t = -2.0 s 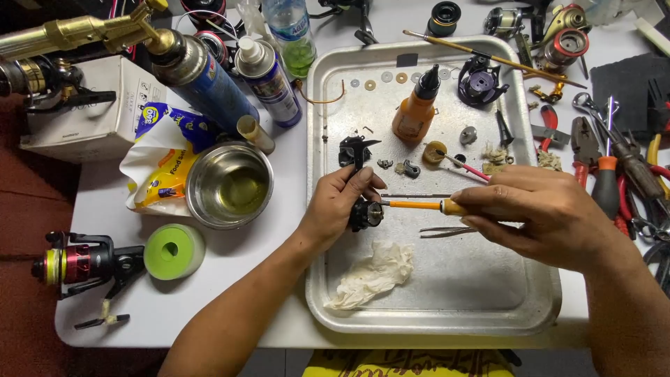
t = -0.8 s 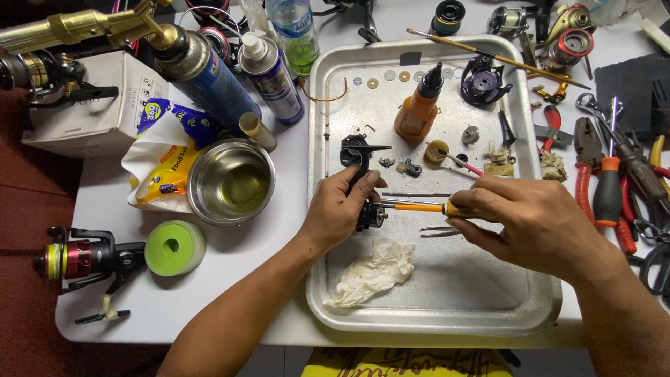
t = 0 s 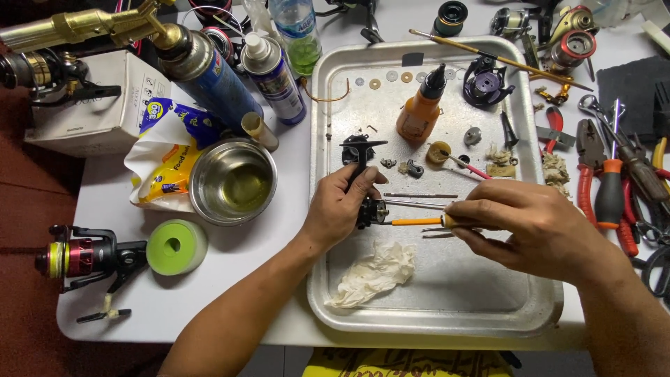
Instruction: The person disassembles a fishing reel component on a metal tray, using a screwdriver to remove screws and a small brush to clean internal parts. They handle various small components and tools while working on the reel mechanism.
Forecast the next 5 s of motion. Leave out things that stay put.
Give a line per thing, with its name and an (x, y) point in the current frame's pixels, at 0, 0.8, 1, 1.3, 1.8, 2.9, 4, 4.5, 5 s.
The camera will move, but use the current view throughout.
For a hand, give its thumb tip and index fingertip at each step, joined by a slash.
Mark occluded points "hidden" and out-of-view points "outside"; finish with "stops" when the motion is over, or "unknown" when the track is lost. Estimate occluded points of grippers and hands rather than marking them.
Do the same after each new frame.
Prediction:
black fishing reel body: (364, 196) (364, 196) (367, 199) (363, 193) (364, 197) (364, 195) (365, 197) (349, 188) (356, 181)
orange and white screwdriver: (449, 221) (446, 222) (439, 218) (442, 220) (443, 229) (447, 224) (450, 220) (417, 248) (422, 248)
left hand: (373, 171)/(383, 181) (375, 173)/(381, 184) (378, 177)/(383, 190) (370, 169)/(377, 181) (376, 178)/(379, 187) (374, 171)/(379, 184) (377, 171)/(381, 186) (346, 154)/(367, 166) (369, 179)/(375, 160)
right hand: (452, 230)/(447, 213) (451, 232)/(441, 212) (461, 220)/(441, 213) (452, 231)/(437, 213) (443, 243)/(427, 225) (462, 226)/(452, 218) (444, 215)/(449, 228) (432, 252)/(431, 246) (468, 183)/(482, 168)

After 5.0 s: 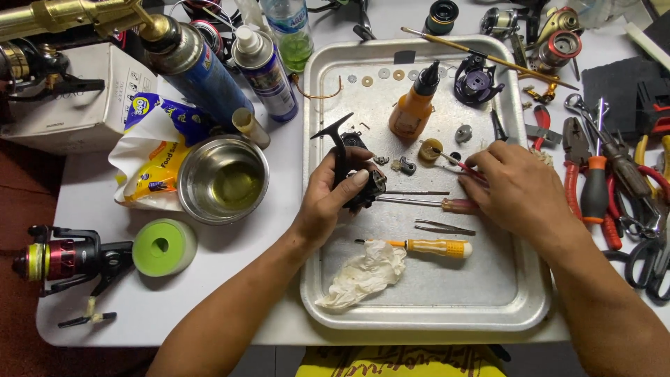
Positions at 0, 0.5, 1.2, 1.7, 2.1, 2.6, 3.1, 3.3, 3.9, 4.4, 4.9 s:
black fishing reel body: (351, 178) (352, 176) (354, 175) (355, 175) (354, 176) (354, 174) (353, 174) (354, 175) (360, 178) (361, 180) (366, 185)
small red-handled brush: (468, 170) (490, 175) (455, 129) (452, 128) (476, 133) (452, 198) (446, 199) (446, 197) (471, 184) (471, 184) (457, 213)
left hand: (364, 175)/(369, 157) (378, 190)/(371, 154) (383, 188)/(370, 155) (384, 189)/(371, 155) (383, 189)/(372, 157) (382, 190)/(374, 156) (381, 189)/(374, 156) (384, 191)/(375, 157) (384, 198)/(380, 155) (386, 202)/(381, 156) (393, 208)/(387, 164)
right hand: (460, 180)/(473, 165) (497, 172)/(472, 162) (445, 133)/(445, 130) (445, 133)/(441, 130) (459, 137)/(455, 134) (434, 200)/(430, 194) (431, 201)/(426, 195) (430, 200)/(424, 192) (444, 193)/(436, 187) (445, 195)/(434, 192) (430, 212)/(428, 205)

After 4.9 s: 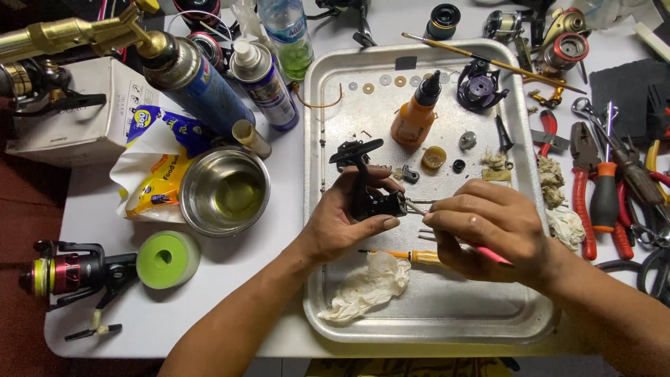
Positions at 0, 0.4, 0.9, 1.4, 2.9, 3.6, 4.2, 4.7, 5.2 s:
black fishing reel body: (366, 198) (370, 198) (375, 203) (376, 205) (364, 198) (362, 194) (362, 197) (371, 205) (376, 208)
small red-handled brush: (457, 234) (465, 210) (472, 187) (470, 179) (481, 197) (444, 255) (478, 216) (473, 192) (460, 192)
left hand: (395, 221)/(388, 176) (396, 226)/(393, 177) (396, 225)/(401, 192) (397, 229)/(404, 197) (374, 220)/(381, 175) (378, 212)/(381, 167) (371, 215)/(380, 170) (376, 226)/(388, 180) (379, 236)/(395, 180)
right hand: (432, 227)/(430, 220) (445, 208)/(435, 208) (449, 195)/(446, 190) (451, 186)/(443, 188) (459, 200)/(442, 198) (432, 238)/(419, 243) (453, 215)/(447, 211) (459, 200)/(445, 197) (444, 197)/(431, 202)

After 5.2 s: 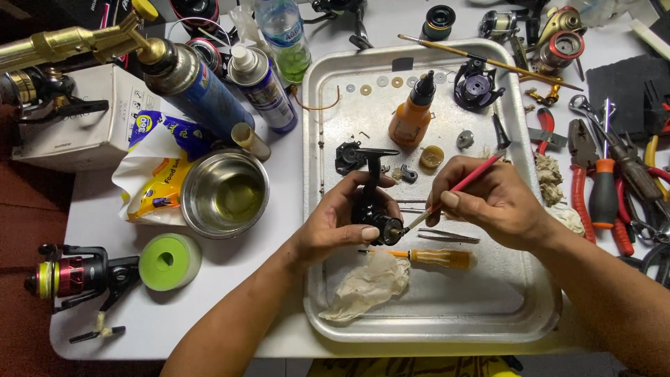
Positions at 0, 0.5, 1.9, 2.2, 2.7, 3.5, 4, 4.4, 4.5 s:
black fishing reel body: (373, 208) (366, 201) (340, 222) (323, 219) (313, 211) (313, 213) (325, 218) (331, 218) (330, 218)
small red-handled brush: (454, 191) (466, 185) (503, 219) (480, 228) (424, 232) (406, 232) stops
crumpled white tissue: (367, 286) (367, 286) (367, 286) (367, 286) (367, 286) (355, 276) (367, 207) (380, 207) (376, 204)
left hand: (376, 235)/(392, 180) (370, 220)/(371, 186) (355, 197)/(352, 209) (336, 190)/(356, 203) (316, 181)/(351, 186) (311, 181)/(352, 176) (339, 195)/(383, 192) (341, 193)/(387, 186) (343, 192)/(390, 179)
right hand: (440, 197)/(428, 201) (457, 189)/(444, 185) (513, 245)/(495, 228) (483, 237)/(476, 216) (439, 239)/(430, 231) (380, 276)/(385, 275) (388, 210)/(397, 178) (397, 201)/(401, 194) (397, 198)/(400, 193)

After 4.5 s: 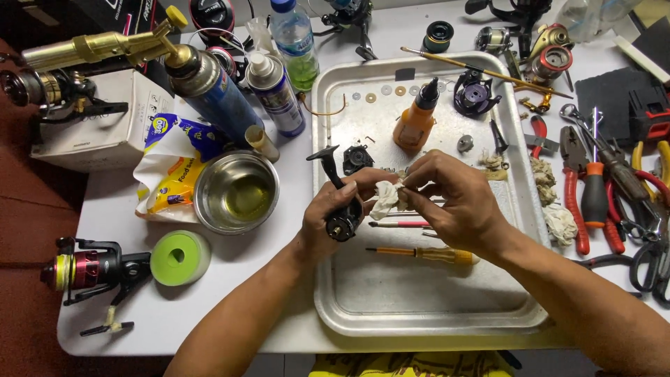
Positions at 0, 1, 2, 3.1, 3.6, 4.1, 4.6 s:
black fishing reel body: (341, 210) (349, 196) (365, 203) (371, 205) (366, 203) (363, 198) (363, 196)
orange and white screwdriver: (423, 253) (439, 248) (465, 206) (466, 215) (461, 203) (459, 198) (455, 191)
crumpled white tissue: (384, 199) (372, 295) stops
left hand: (354, 185)/(397, 175) (336, 169)/(373, 166) (377, 200)/(389, 194) (387, 200)/(393, 204) (382, 198)/(387, 198) (376, 190)/(384, 190) (376, 188)/(384, 190)
right hand: (404, 193)/(407, 188) (456, 260)/(463, 251) (480, 218)/(471, 192) (477, 229)/(474, 204) (486, 222)/(486, 194) (504, 218)/(499, 175) (490, 213)/(497, 159)

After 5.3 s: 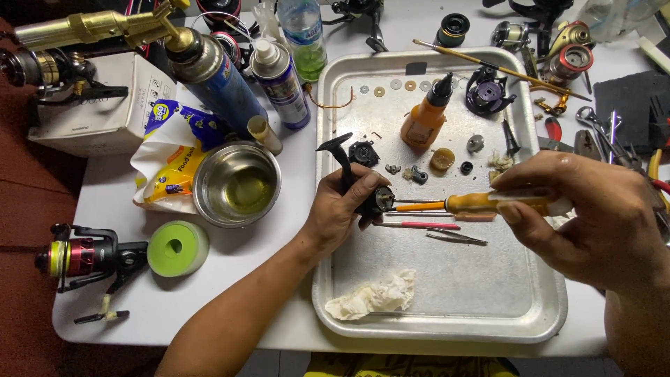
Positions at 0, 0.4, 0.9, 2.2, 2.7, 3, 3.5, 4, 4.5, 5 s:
orange and white screwdriver: (466, 204) (466, 210) (468, 219) (452, 214) (450, 211) (450, 218) (448, 217) (448, 221) (468, 206) (466, 205)
right hand: (503, 206)/(502, 183) (499, 221)/(496, 202) (516, 239)/(480, 216) (480, 226)/(504, 202) (483, 224)/(501, 185) (489, 241)/(457, 214) (478, 237)/(454, 211) (467, 248)/(463, 218) (486, 225)/(476, 202) (486, 224)/(473, 199)

